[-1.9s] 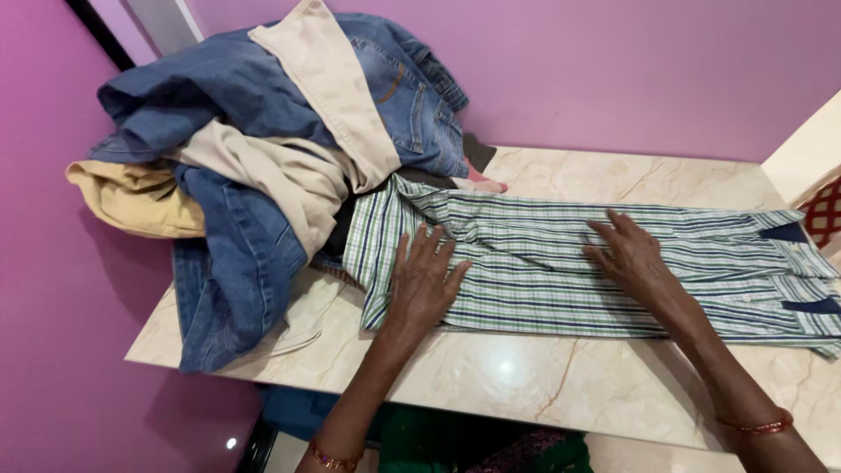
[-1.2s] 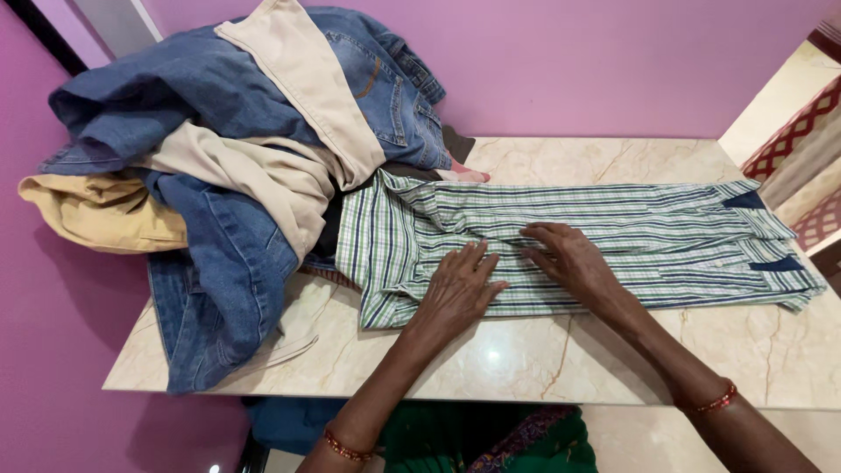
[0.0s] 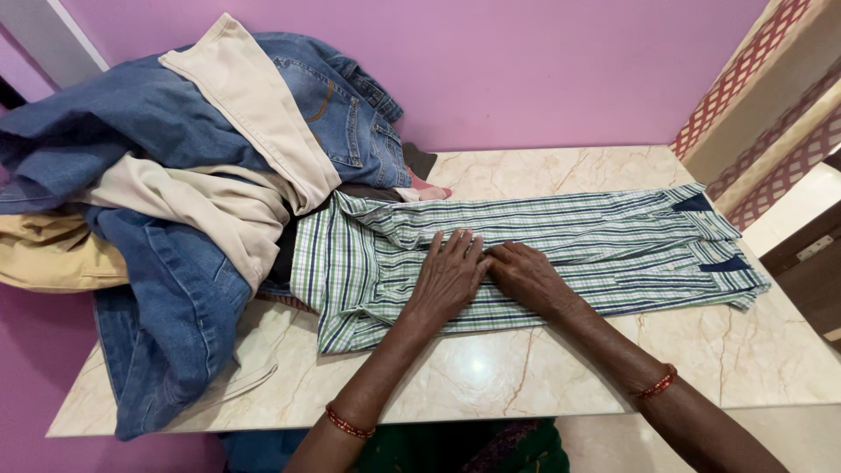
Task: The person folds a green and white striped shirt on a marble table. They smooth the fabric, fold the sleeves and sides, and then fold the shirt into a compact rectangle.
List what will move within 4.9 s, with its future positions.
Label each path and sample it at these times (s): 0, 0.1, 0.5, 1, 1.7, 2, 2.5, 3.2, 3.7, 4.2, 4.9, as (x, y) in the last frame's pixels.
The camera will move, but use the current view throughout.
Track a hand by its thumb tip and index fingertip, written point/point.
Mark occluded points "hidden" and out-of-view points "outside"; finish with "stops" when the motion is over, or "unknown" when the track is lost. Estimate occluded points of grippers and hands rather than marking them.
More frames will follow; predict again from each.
green and white striped shirt: (519, 256) (520, 254) (525, 259) (515, 260) (515, 260) (510, 260) (511, 259) (514, 267) (503, 266) (502, 263) (538, 267)
left hand: (477, 262)/(472, 238) (487, 272)/(475, 243) (484, 273)/(455, 237) (507, 270)/(492, 237) (507, 275)/(488, 242) (419, 297)/(394, 270) (330, 304)/(317, 310) (353, 295)/(319, 279) (522, 254)/(494, 224) (527, 262)/(501, 234) (511, 262)/(490, 232)
right hand: (493, 273)/(483, 261) (495, 275)/(488, 264) (493, 277)/(495, 239) (524, 269)/(526, 236) (580, 258)/(590, 229) (514, 262)/(520, 229) (392, 291)/(392, 258) (533, 277)/(537, 251) (722, 233)/(733, 252) (705, 220)/(733, 249) (738, 217)/(766, 207)

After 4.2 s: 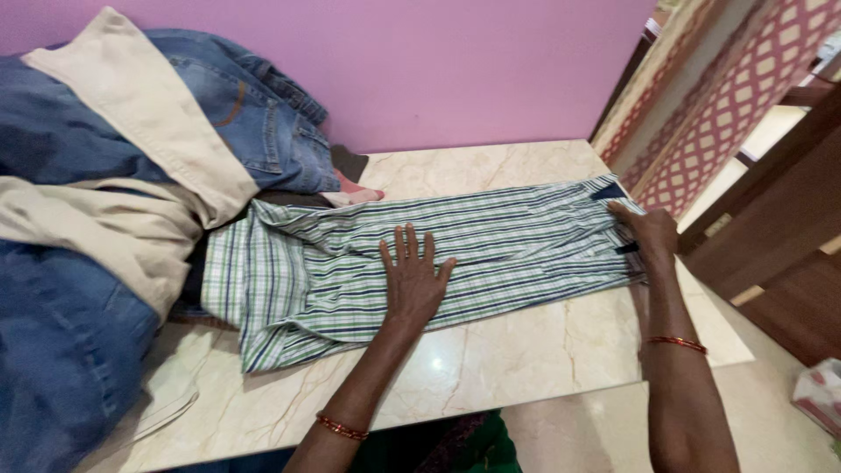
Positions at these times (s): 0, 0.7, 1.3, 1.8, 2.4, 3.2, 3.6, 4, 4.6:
green and white striped shirt: (434, 263) (469, 263) (445, 267) (431, 271) (384, 285) (363, 279) (352, 281) (356, 276) (380, 268)
left hand: (454, 260)/(428, 234) (438, 261)/(417, 233) (426, 264)/(411, 233) (416, 258)/(403, 235) (272, 244)/(298, 234) (214, 236)/(247, 238) (271, 268)/(231, 249) (305, 329)/(274, 322) (277, 271)/(237, 251)
right hand: (612, 206)/(638, 231) (639, 202)/(660, 191) (633, 220)/(669, 218) (580, 182)/(616, 134) (371, 204)/(372, 137) (227, 313)/(220, 262) (388, 259)/(391, 240) (439, 254)/(474, 230) (468, 254)/(479, 227)

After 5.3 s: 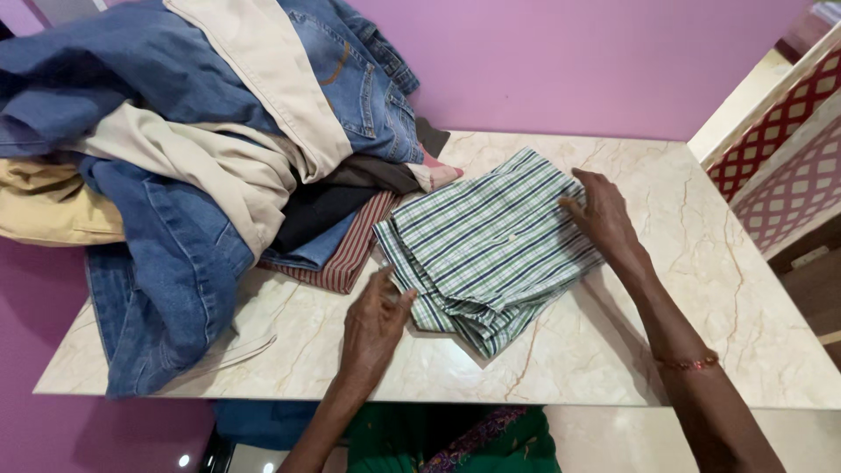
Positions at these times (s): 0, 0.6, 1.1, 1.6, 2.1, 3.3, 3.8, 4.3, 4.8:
green and white striped shirt: (489, 247) (502, 239) (513, 222) (489, 187) (528, 151) (514, 242) (528, 255) (535, 260) (532, 250)
left hand: (415, 295)/(393, 274) (408, 275)/(382, 252) (395, 294)/(382, 278) (421, 279)/(417, 268) (382, 215)/(403, 203) (446, 285)/(426, 273) (450, 290)/(441, 294) (451, 270)/(438, 271) (480, 242)/(462, 234)
right hand: (554, 210)/(570, 179) (424, 318)/(437, 252) (452, 273)/(447, 237) (491, 193)/(490, 154) (611, 112)/(623, 80) (547, 163)/(546, 131) (497, 160)/(489, 169) (551, 150)/(560, 130) (575, 179)/(596, 161)

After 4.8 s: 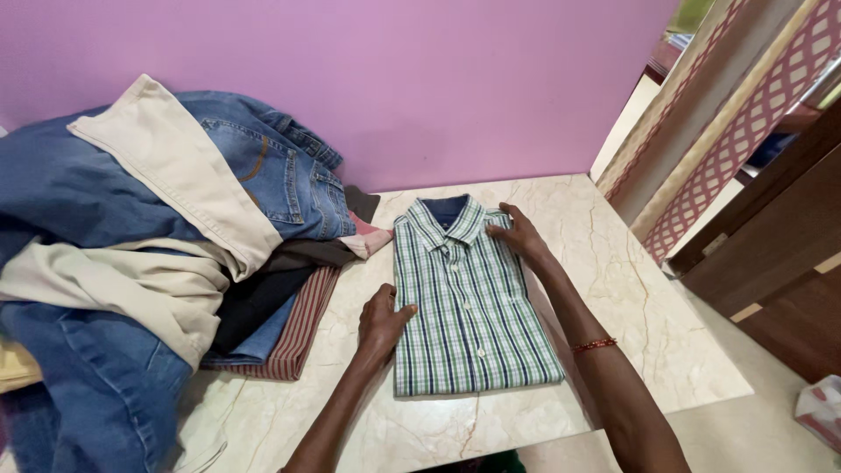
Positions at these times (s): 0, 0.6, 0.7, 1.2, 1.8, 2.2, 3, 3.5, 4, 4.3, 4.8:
green and white striped shirt: (467, 302) (448, 301) (450, 302) (444, 301) (451, 299) (446, 305) (433, 305) (443, 309) (439, 311) (445, 301) (441, 301)
left hand: (415, 309)/(397, 304) (475, 276)/(457, 270) (483, 278)/(464, 268) (478, 276)/(465, 276) (478, 287)/(468, 282) (393, 301)/(370, 300) (392, 358)/(386, 362) (389, 363)/(388, 371) (412, 370)/(409, 361) (430, 373)/(424, 372) (400, 375)/(395, 372)
right hand: (490, 228)/(506, 207) (472, 228)/(478, 236) (470, 230)/(477, 237) (474, 230)/(476, 243) (519, 345)/(526, 351) (419, 251)/(429, 235) (392, 218)/(394, 203) (383, 223)/(384, 213) (384, 209)/(407, 196) (394, 228)/(397, 199) (407, 201)/(417, 176)

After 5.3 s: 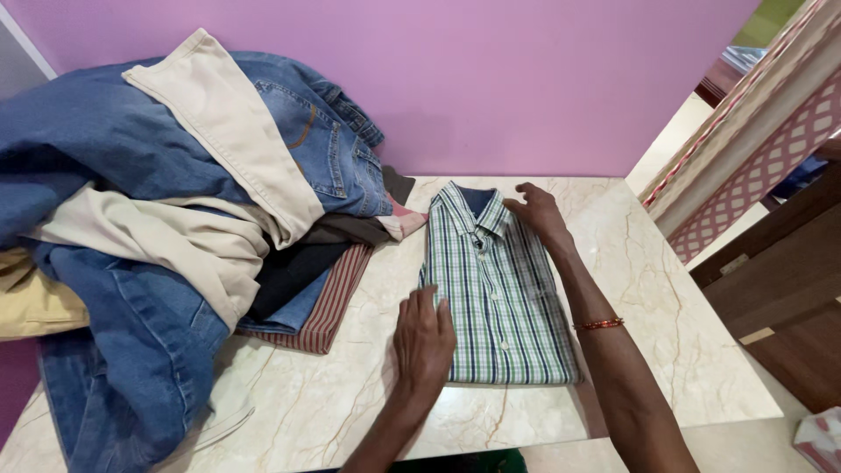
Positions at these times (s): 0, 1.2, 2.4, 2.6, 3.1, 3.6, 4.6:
green and white striped shirt: (497, 289) (489, 288) (499, 286) (509, 291) (540, 305) (548, 295) (499, 284)
left hand: (442, 306)/(434, 295) (444, 211)/(433, 207) (470, 306)/(450, 277) (453, 323)/(432, 296) (495, 345)/(481, 320) (454, 257)/(444, 249) (435, 284)/(446, 281)
right hand: (504, 201)/(519, 187) (534, 220)/(540, 204) (496, 335)/(509, 297) (491, 384)/(476, 350) (619, 389)/(598, 367) (622, 338)/(631, 325) (529, 344)/(527, 323)

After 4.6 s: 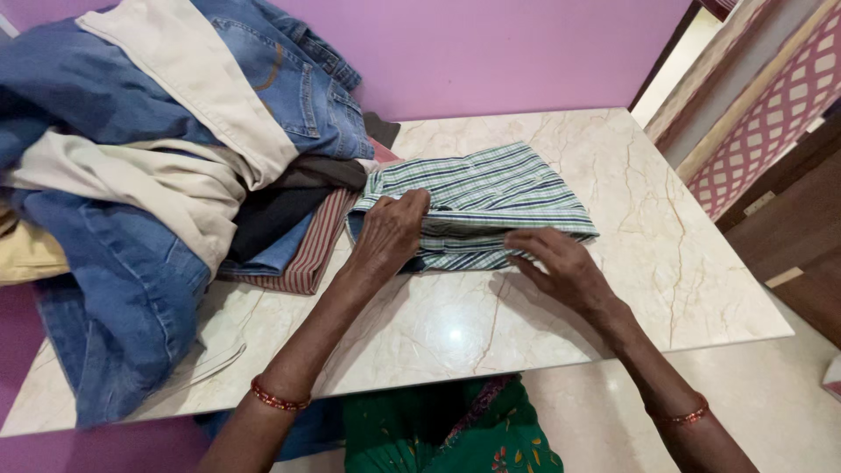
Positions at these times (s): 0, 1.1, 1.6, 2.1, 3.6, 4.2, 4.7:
left hand: (409, 215)/(420, 211) (431, 213)/(424, 205) (425, 225)/(430, 207) (435, 252)/(433, 224) (399, 259)/(406, 244) (404, 261)/(394, 256) (419, 291)/(417, 272)
right hand: (507, 265)/(504, 245) (439, 249)/(434, 247) (448, 234)/(437, 240) (453, 224)/(449, 236) (562, 262)/(562, 251) (483, 283)/(474, 272) (455, 282)/(442, 262)

